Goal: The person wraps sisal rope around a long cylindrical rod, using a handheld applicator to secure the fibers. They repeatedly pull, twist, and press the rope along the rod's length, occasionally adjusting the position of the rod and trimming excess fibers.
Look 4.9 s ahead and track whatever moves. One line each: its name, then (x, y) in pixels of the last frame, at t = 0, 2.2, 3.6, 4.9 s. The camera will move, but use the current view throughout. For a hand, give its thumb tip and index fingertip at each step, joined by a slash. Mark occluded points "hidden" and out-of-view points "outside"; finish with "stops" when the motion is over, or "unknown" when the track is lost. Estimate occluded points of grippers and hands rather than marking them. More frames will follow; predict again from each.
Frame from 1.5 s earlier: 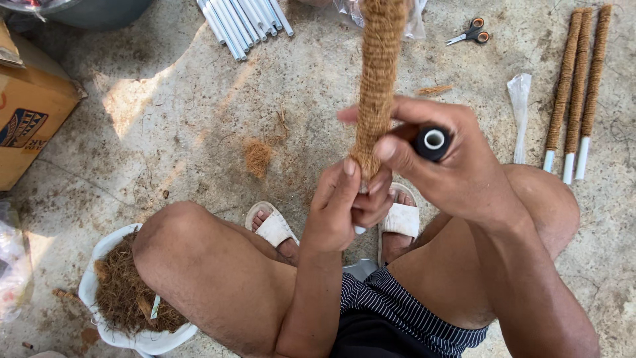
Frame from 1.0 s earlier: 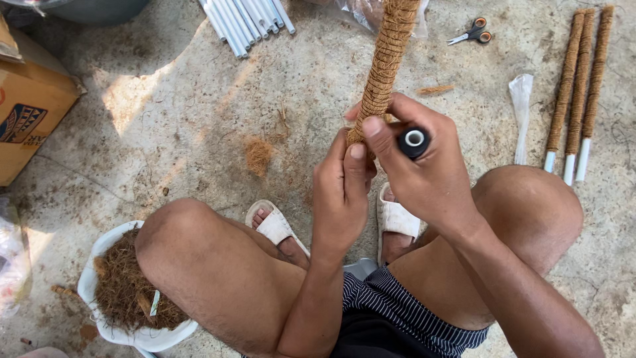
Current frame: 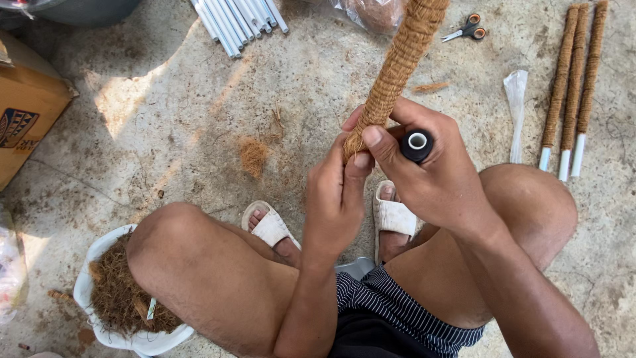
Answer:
fiber-wrapped pole: (391, 82) (349, 135) (366, 64) (282, 52)
black thread spool: (416, 144) hidden (403, 120) (316, 127)
left hand: (358, 154)/(363, 122) (286, 149)/(318, 153) (325, 168)/(362, 158) (239, 143)/(261, 137)
right hand: (362, 134)/(349, 124) (344, 93)/(326, 105) (364, 117)/(339, 130) (286, 120)/(293, 137)

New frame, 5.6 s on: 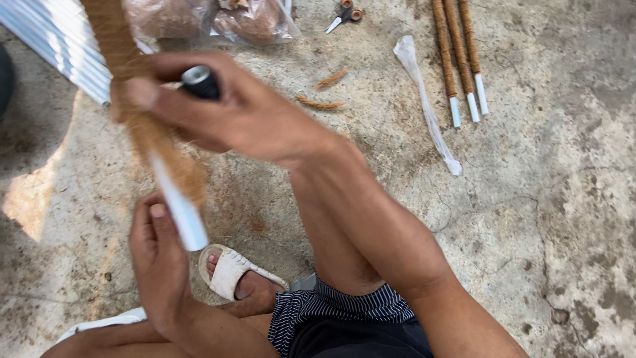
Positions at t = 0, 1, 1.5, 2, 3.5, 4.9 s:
fiber-wrapped pole: (129, 85) hidden hidden (282, 14) outside outside
black thread spool: (201, 82) hidden hidden (320, 51) (560, 105) (377, 104)
small brown fiber tuft: (331, 78) hidden hidden hidden (345, 56) (322, 90)
left hand: (159, 204)/(179, 197) (278, 165)/(268, 156) (225, 185)/(226, 172) (234, 156)/(246, 147) (335, 81)/(335, 79) (316, 104)/(309, 97)

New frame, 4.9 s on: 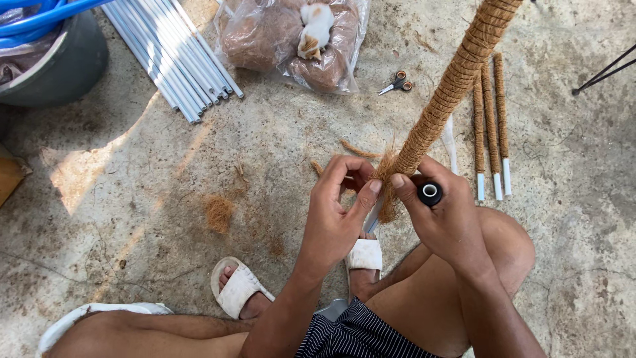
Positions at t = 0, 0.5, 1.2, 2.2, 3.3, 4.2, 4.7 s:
fiber-wrapped pole: (444, 99) (430, 100) (438, 107) (454, 112) (475, 114) (467, 114) (470, 115)
black thread spool: (429, 192) (420, 194) (423, 195) (423, 197) (445, 185) (436, 182) (437, 180)
left hand: (378, 182)/(372, 173) (378, 183)/(374, 165) (377, 183)/(374, 170) (377, 184)/(376, 175) (402, 196)/(388, 179) (395, 192)/(393, 191) (410, 189)/(390, 176)
right hand: (396, 178)/(407, 191) (387, 182)/(399, 193) (390, 185)/(393, 186) (388, 190)/(389, 185) (412, 172)/(406, 180) (404, 171)/(395, 170) (409, 162)/(396, 160)

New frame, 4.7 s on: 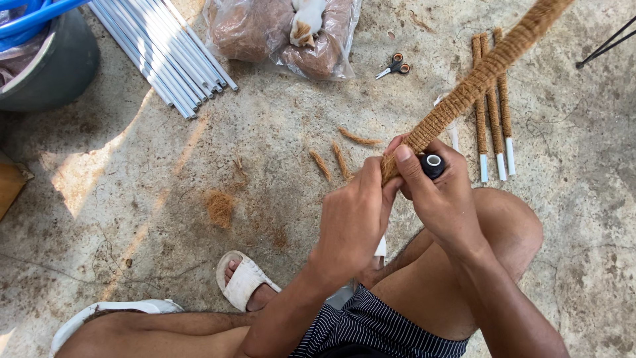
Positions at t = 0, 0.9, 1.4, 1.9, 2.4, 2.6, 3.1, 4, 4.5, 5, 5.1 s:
fiber-wrapped pole: (462, 94) (382, 103) (376, 105) (506, 219) (528, 290) (527, 270) (513, 276) (467, 126) (473, 143) (426, 113) (420, 111)
black thread spool: (431, 164) (424, 143) (428, 155) (426, 167) (427, 224) (429, 229) (415, 217) (441, 187) (444, 195) (427, 170) (424, 164)
left hand: (403, 175)/(384, 163) (359, 148)/(379, 173) (342, 166)/(363, 191) (391, 234)/(406, 245) (426, 298)/(405, 272) (415, 281)/(397, 266) (388, 273)/(398, 285) (375, 217)/(397, 241) (378, 224)/(390, 247) (322, 175)/(387, 193) (316, 178)/(368, 169)
right hand: (401, 148)/(388, 147) (403, 136)/(392, 106) (387, 146)/(366, 129) (388, 183)/(376, 185) (396, 260)/(415, 251) (399, 271)/(423, 255) (391, 261)/(391, 251) (411, 224)/(376, 184) (407, 229)/(378, 201) (382, 189)/(373, 182) (376, 179)/(369, 172)

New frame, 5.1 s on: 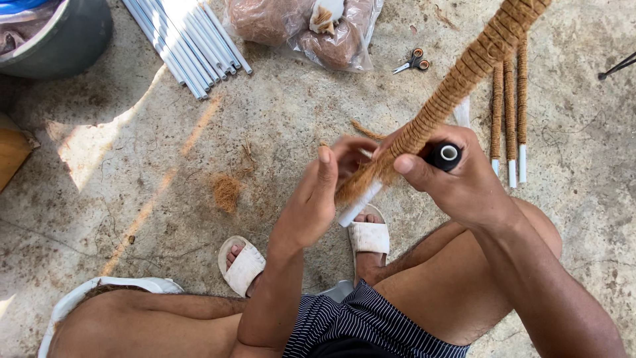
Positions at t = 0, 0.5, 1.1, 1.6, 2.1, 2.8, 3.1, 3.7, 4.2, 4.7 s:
fiber-wrapped pole: (445, 99) (378, 95) (367, 95) (380, 96) (417, 108) (408, 110) (447, 109) (546, 111) (525, 109) (474, 105)
black thread spool: (444, 155) (424, 142) (424, 140) (434, 142) (442, 158) (443, 147) (489, 137) (584, 150) (553, 150) (488, 156)
small brown fiber tuft: hidden hidden hidden hidden hidden hidden hidden (383, 167) (370, 124) (424, 158)
left hand: (334, 160)/(384, 157) (368, 134)/(367, 140) (350, 145)/(370, 156) (350, 152)/(370, 176) (362, 170)/(381, 202) (374, 145)/(393, 181) (376, 118)/(419, 142) (372, 178)/(379, 172) (372, 138)/(372, 127) (404, 179)/(409, 172)
right hand: (393, 167)/(385, 159) (396, 119)/(382, 117) (391, 119)/(386, 129) (385, 139)/(370, 119) (402, 172)/(377, 169) (390, 147)/(401, 169) (442, 129)/(439, 154) (540, 128)/(538, 174) (513, 131)/(484, 155) (442, 145)/(431, 159)

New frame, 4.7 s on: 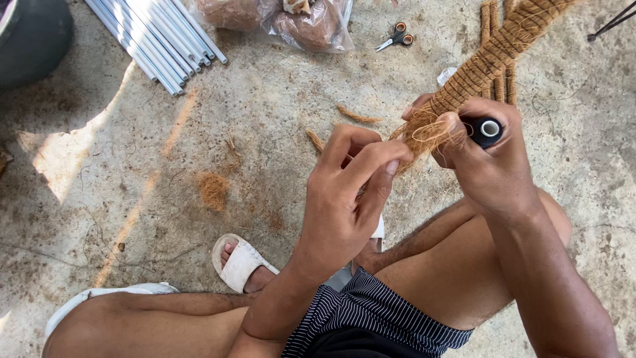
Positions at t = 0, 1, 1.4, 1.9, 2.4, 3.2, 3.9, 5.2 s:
fiber-wrapped pole: (469, 78) (466, 75) (448, 75) (442, 79) (439, 81) (432, 81) (418, 81) (429, 78)
black thread spool: (485, 130) (482, 129) (467, 126) (461, 131) (455, 134) (453, 132) (437, 137) (438, 140)
small brown fiber tuft: (419, 137) (347, 130) (404, 169) (393, 148) (386, 151) (350, 147) (365, 139) (374, 146)
left hand: (400, 161)/(405, 152) (355, 144)/(350, 109) (402, 191)/(429, 167) (404, 166)/(401, 115) (396, 163)/(402, 107) (375, 152)/(358, 131) (383, 146)/(360, 123) (381, 151)/(378, 138)
right hand: (438, 122)/(427, 138) (436, 114)/(455, 155) (423, 109)/(434, 148) (416, 118)/(426, 150) (410, 122)/(425, 154) (406, 120)/(424, 156) (393, 129)/(414, 161) (393, 135)/(398, 147)

